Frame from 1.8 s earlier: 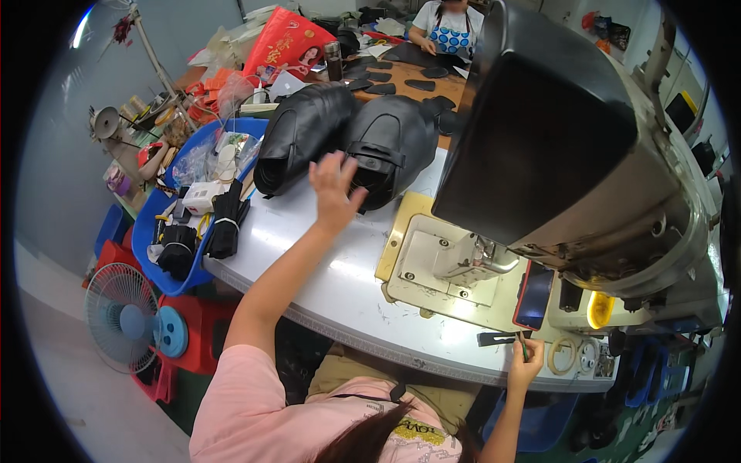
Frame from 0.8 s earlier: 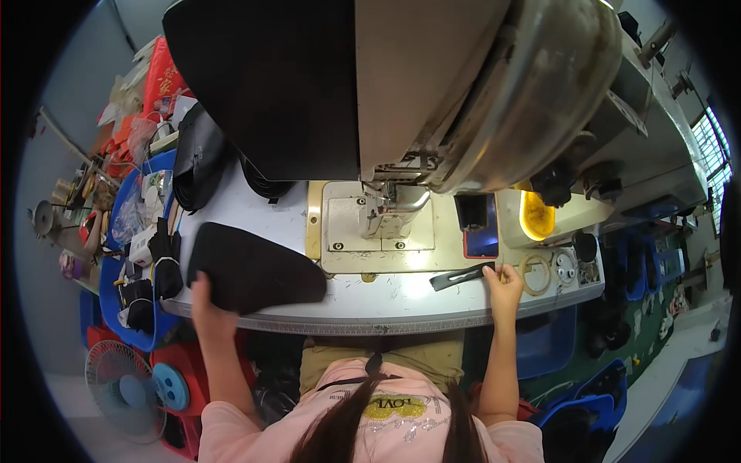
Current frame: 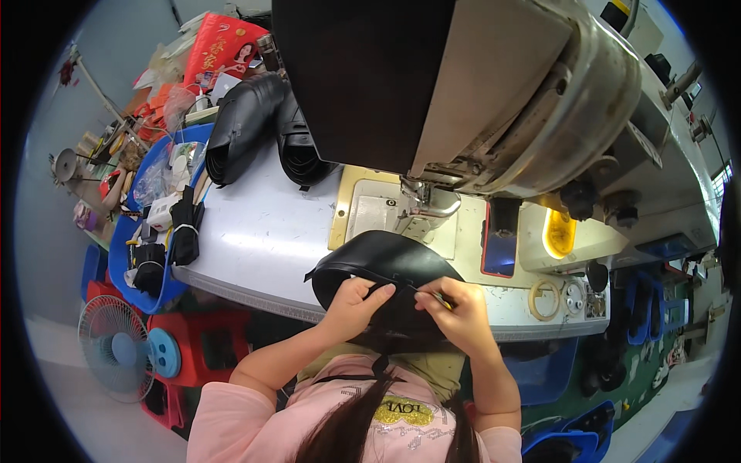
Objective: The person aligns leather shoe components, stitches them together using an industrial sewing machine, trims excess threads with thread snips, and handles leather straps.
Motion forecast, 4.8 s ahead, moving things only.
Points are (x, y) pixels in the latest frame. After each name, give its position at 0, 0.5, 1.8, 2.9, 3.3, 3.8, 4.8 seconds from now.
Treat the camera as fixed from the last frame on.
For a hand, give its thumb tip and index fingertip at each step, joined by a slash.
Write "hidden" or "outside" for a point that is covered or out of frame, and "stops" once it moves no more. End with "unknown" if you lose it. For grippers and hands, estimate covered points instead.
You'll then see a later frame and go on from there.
black leather shoe upper: (386, 275) (382, 275) (372, 255) (390, 255) (392, 244) hidden hidden
slotted black leather strap: (402, 286) (401, 284) (369, 254) hidden hidden hidden hidden
yellow-handled thread snips: (442, 301) (437, 290) (434, 248) (476, 235) (474, 237) hidden hidden
left hand: (391, 286)/(394, 300) (399, 288)/(400, 299) (375, 267)/(372, 253) unknown
right hand: (425, 300)/(428, 300) (414, 287)/(423, 288) (390, 270)/(391, 250) (438, 238)/(457, 220) (453, 233)/(448, 241) (714, 238)/(714, 235) (621, 290)/(619, 281)

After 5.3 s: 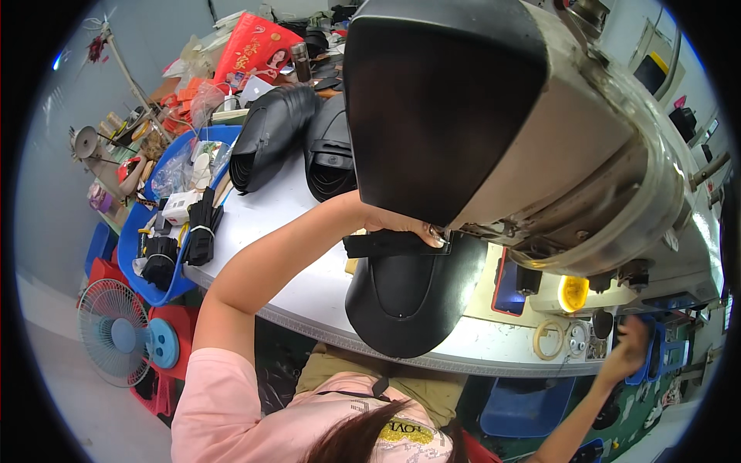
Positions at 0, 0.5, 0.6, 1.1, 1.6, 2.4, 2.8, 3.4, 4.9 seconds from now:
black leather shoe upper: hidden (416, 288) (412, 286) (420, 297) (369, 294) (378, 288) (350, 262) (362, 264) (439, 278)
slotted black leather strap: hidden (401, 242) (395, 240) (381, 280) (374, 298) (364, 323) (354, 303) (359, 302) hidden
yellow-handled thread snips: hidden hidden hidden hidden (408, 334) (470, 290) (435, 312) (427, 307) (495, 276)
right hand: (634, 330)/(632, 322) (711, 299)/(710, 301) (708, 300)/(709, 302) (571, 323)/(558, 314) (401, 341)/(410, 330) (447, 286)/(457, 281) (408, 308)/(405, 312) (393, 310)/(403, 306) (462, 282)/(471, 282)

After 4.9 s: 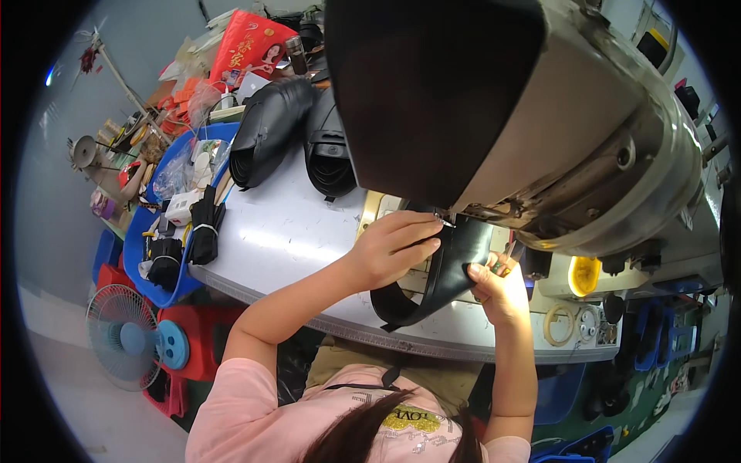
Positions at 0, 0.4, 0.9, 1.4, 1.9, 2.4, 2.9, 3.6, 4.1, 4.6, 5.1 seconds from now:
black leather shoe upper: (446, 264) (451, 260) (452, 253) (447, 250) (450, 252) (453, 251) (456, 254) (456, 252) (427, 268) (349, 304) (340, 156)
yellow-handled thread snips: (504, 260) (503, 255) hidden hidden hidden hidden hidden hidden hidden (398, 265) (437, 292)
left hand: (421, 251)/(432, 242) (431, 236)/(436, 233) (434, 223)/(435, 220) (430, 220)/(426, 217) (432, 221)/(434, 216) (429, 221)/(429, 221) (436, 235)/(439, 231) (434, 230)/(436, 227) (399, 247)/(404, 241) (363, 309)/(364, 270) (339, 179)/(343, 182)
right hand: (470, 268)/(478, 267) (479, 253)/(490, 259) (491, 258)/(496, 259) (724, 268)/(722, 274) (714, 290)/(713, 285) (623, 314)/(618, 306) (667, 312)/(669, 301) (717, 293)/(718, 292) (568, 300)/(570, 284) (395, 273)/(411, 267) (428, 297)/(444, 294)

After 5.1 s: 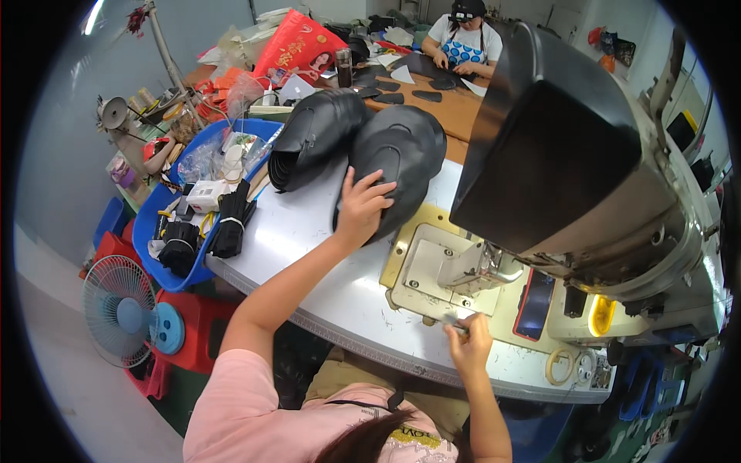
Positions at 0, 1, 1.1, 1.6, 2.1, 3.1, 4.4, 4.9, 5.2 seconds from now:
black leather shoe upper: (388, 179) (394, 155) (394, 155) (394, 155) (394, 155) (394, 155) hidden hidden hidden
slotted black leather strap: (373, 199) (382, 173) (382, 173) (382, 173) (382, 173) hidden hidden hidden hidden
yellow-handled thread snips: (456, 323) (455, 329) (456, 326) (369, 258) (366, 296) (532, 311) (514, 324) (499, 328) (509, 332)
banded bundle of black straps: (232, 220) (238, 216) (240, 217) (330, 274) (328, 278) (248, 225) stops
loose bunch of black straps: hidden hidden hidden hidden (353, 284) (508, 308) (512, 315) stops
left hand: (383, 201)/(386, 205) (250, 228)/(219, 196) (250, 232)/(222, 199) (330, 292)/(337, 243) (325, 299)/(351, 267) (505, 313)/(496, 311) (500, 312)/(500, 314) (499, 317)/(495, 318) (496, 319)/(493, 319)
right hand: (447, 327)/(462, 326) (448, 330)/(460, 325) (446, 326)/(457, 320) (350, 269)/(361, 253) (361, 294)/(373, 286) (519, 304)/(540, 294) (506, 318)/(513, 316) (495, 322)/(507, 321) (502, 325)/(508, 322)

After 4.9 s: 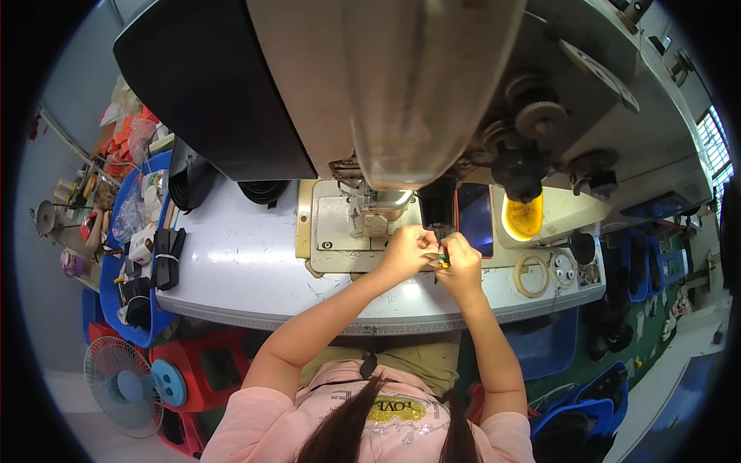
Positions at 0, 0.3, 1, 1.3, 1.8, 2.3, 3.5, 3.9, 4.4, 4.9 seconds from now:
yellow-handled thread snips: (439, 258) (451, 259) (513, 245) (457, 226) (465, 229) (456, 246) (453, 266) (460, 270) (464, 277) (453, 229)
loose bunch of black straps: (440, 241) (440, 241) (440, 241) (429, 252) (428, 233) (428, 233) (428, 233) (428, 233) (428, 233) (424, 252)
black leather strap: (440, 243) (438, 250) (490, 249) (492, 258) stops
black leather strap: hidden hidden hidden (444, 247) (444, 245) (442, 243) (444, 259) (443, 260) (444, 256) (490, 227)
left hand: (436, 246)/(432, 249) (433, 249)/(430, 250) (418, 241)/(412, 244) (419, 240)/(413, 236) (439, 235)/(438, 231) (434, 235)/(436, 236) (440, 260)/(439, 260) (441, 263)/(436, 263) (433, 255)/(424, 259) (425, 246)/(416, 246)
right hand: (433, 253)/(444, 247) (441, 254)/(444, 249) (499, 235)/(499, 240) (454, 225)/(463, 217) (451, 225)/(452, 228) (445, 238)/(446, 236) (440, 261)/(451, 258) (443, 268)/(451, 262) (461, 263)/(466, 262) (450, 228)/(458, 213)

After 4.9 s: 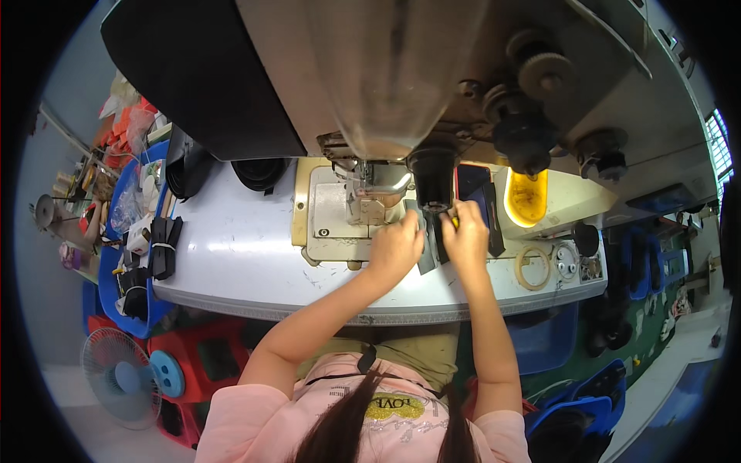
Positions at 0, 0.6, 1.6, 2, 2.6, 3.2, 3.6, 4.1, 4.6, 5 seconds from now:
yellow-handled thread snips: (453, 218) (466, 218) (454, 242) (458, 245) (490, 212) (450, 220) (469, 228) (456, 241) (457, 246) (458, 251)
loose bunch of black straps: (423, 241) (422, 256) (422, 256) (422, 256) (422, 256) (417, 222) (422, 258) stops
black leather strap: (441, 237) (442, 233) (443, 234) (441, 243) (478, 207) (483, 216) stops
left hand: (424, 235)/(415, 235) (434, 222)/(433, 222) (438, 237)/(437, 239) (436, 242)/(432, 244) (410, 237)/(406, 238) (424, 244)/(426, 236) (442, 225)/(441, 224) (438, 228)/(438, 231) (439, 233)/(439, 237) (437, 242)/(435, 244)
right hand: (450, 217)/(458, 202) (444, 219)/(451, 218) (439, 239)/(448, 237) (443, 242)/(446, 240) (481, 214)/(490, 210) (445, 221)/(451, 217) (452, 223)/(457, 223) (446, 235)/(451, 235) (444, 238)/(452, 237) (444, 244)/(450, 244)

